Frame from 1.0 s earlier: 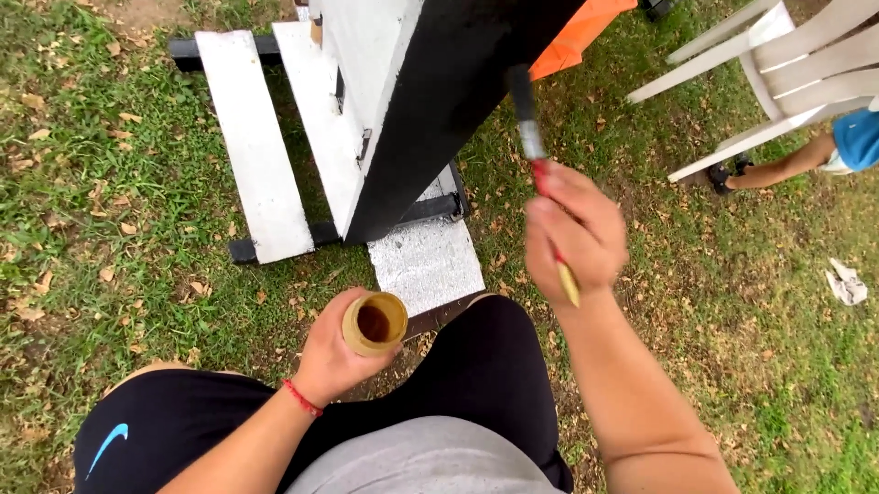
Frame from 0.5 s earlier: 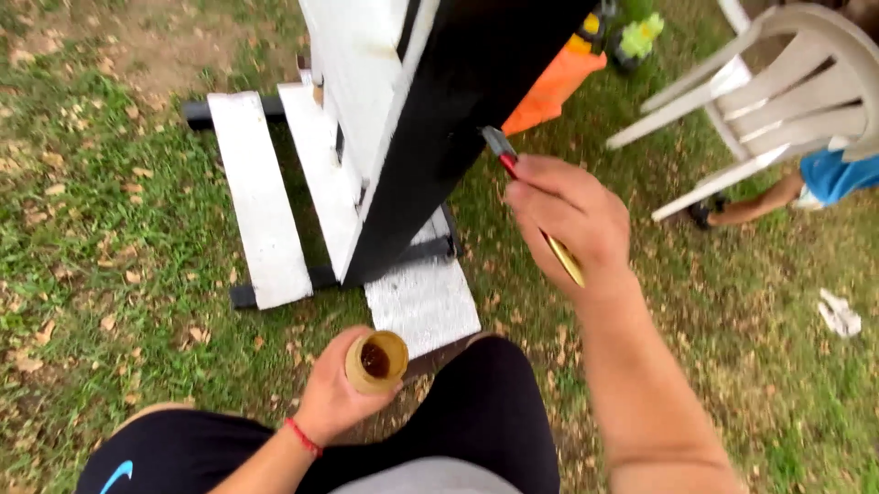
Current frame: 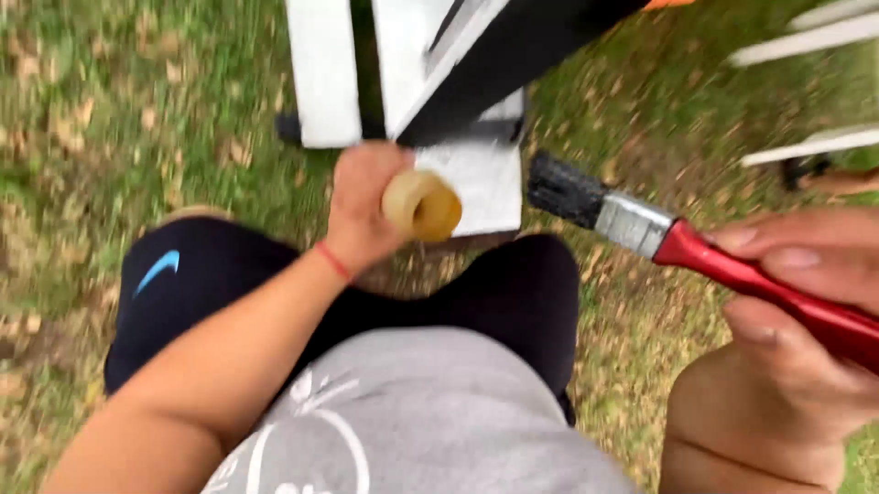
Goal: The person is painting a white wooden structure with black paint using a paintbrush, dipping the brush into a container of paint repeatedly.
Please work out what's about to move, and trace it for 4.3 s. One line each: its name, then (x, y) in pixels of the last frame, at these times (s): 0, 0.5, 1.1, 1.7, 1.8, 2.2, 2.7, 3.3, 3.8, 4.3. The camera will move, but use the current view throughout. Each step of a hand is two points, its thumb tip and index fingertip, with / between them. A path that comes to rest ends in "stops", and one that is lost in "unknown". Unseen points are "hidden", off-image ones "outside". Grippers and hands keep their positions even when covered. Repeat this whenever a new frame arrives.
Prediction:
red-handled paintbrush: (714, 261) (505, 258) (465, 227) (536, 210) (549, 203) (692, 97) (668, 60) (636, 75) outside outside
small yellowish paint jar: (420, 206) (414, 198) (416, 207) (418, 196) (415, 189) (408, 194) (400, 191) stops
left hand: (432, 202)/(411, 174) (432, 198)/(403, 154) (431, 198)/(406, 163) (436, 203)/(410, 152) (435, 204)/(410, 150) (426, 209)/(405, 155) (417, 211)/(394, 156) (417, 213)/(390, 156) stops
right hand: (726, 296)/(781, 260) (493, 280)/(500, 265) (443, 234)/(452, 225) (560, 197)/(565, 202) (584, 198)/(581, 205) (654, 136)/(656, 147) (630, 82)/(632, 73) (622, 68)/(637, 70) outside outside/(793, 111)

